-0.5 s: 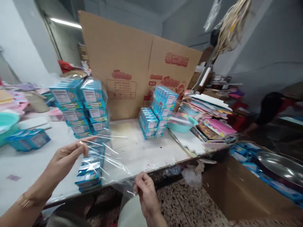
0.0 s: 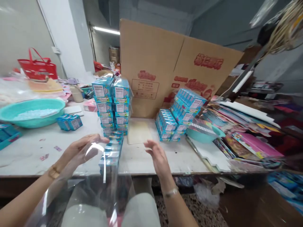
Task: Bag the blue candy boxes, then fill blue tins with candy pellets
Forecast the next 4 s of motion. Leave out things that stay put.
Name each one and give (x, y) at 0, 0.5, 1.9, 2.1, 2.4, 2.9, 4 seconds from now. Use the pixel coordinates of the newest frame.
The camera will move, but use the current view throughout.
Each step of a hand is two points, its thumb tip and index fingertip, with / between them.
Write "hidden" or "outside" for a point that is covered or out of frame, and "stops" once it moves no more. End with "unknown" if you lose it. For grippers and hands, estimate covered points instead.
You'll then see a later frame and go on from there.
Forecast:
tray of blue candy boxes: (112, 151) (112, 151) hidden (117, 139) (117, 139) (123, 154) (123, 165)
clear plastic bag: (85, 189) (98, 207) hidden (117, 130) (117, 133) (125, 163) (124, 170)
left hand: (98, 139)/(102, 138) (95, 172)/(95, 175) unknown
right hand: (153, 146)/(148, 142) (126, 164)/(123, 170) unknown

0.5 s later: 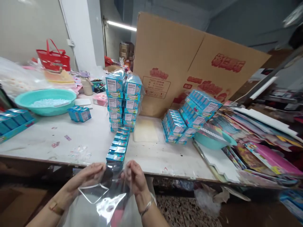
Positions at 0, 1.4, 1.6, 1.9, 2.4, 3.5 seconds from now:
tray of blue candy boxes: (118, 146) hidden (124, 134) (124, 134) (129, 149) (129, 160)
clear plastic bag: (104, 197) hidden (125, 125) (125, 128) (131, 159) (129, 165)

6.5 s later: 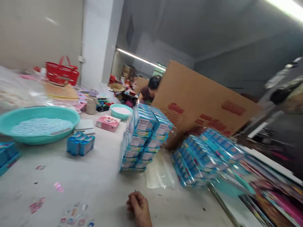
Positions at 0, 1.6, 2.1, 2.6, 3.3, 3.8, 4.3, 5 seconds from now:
tray of blue candy boxes: (8, 156) (8, 156) (8, 156) (8, 156) (8, 156) (8, 156) (8, 156) (125, 183)
clear plastic bag: hidden (191, 189) outside outside outside hidden outside (145, 179)
right hand: (134, 192)/(130, 197) (202, 198)/(201, 207) outside outside outside outside outside (150, 200)/(153, 208)

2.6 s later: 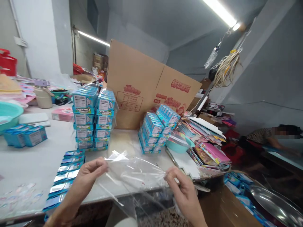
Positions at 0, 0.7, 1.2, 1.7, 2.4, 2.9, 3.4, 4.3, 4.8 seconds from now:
tray of blue candy boxes: (65, 180) (65, 180) (65, 180) (65, 180) (76, 168) (77, 163) (77, 165) (82, 161) (77, 164)
clear plastic bag: (135, 183) outside outside outside (82, 147) (80, 142) (83, 147) (84, 148) (78, 150)
left hand: (105, 166)/(108, 169) (80, 177)/(100, 162) (54, 208)/(73, 184) unknown
right hand: (169, 178)/(170, 188) (113, 166)/(106, 152) (104, 183)/(100, 193) (82, 185)/(84, 190) (88, 162)/(89, 166) (88, 147)/(90, 151) unknown

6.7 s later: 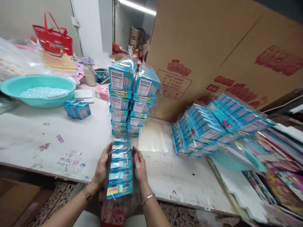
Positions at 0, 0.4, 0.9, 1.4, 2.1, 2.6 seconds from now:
tray of blue candy boxes: (121, 169) (122, 172) (124, 174) (123, 174) (123, 171) (156, 172)
clear plastic bag: (120, 178) (122, 172) (124, 173) (123, 172) (122, 179) (156, 177)
left hand: (110, 151)/(112, 141) (117, 138)/(119, 140) (117, 137)/(118, 143) (119, 137)/(119, 134) (113, 157)/(120, 153) unknown
right hand: (136, 151)/(133, 146) (133, 136)/(127, 139) (134, 138)/(134, 144) (135, 133)/(134, 133) unknown

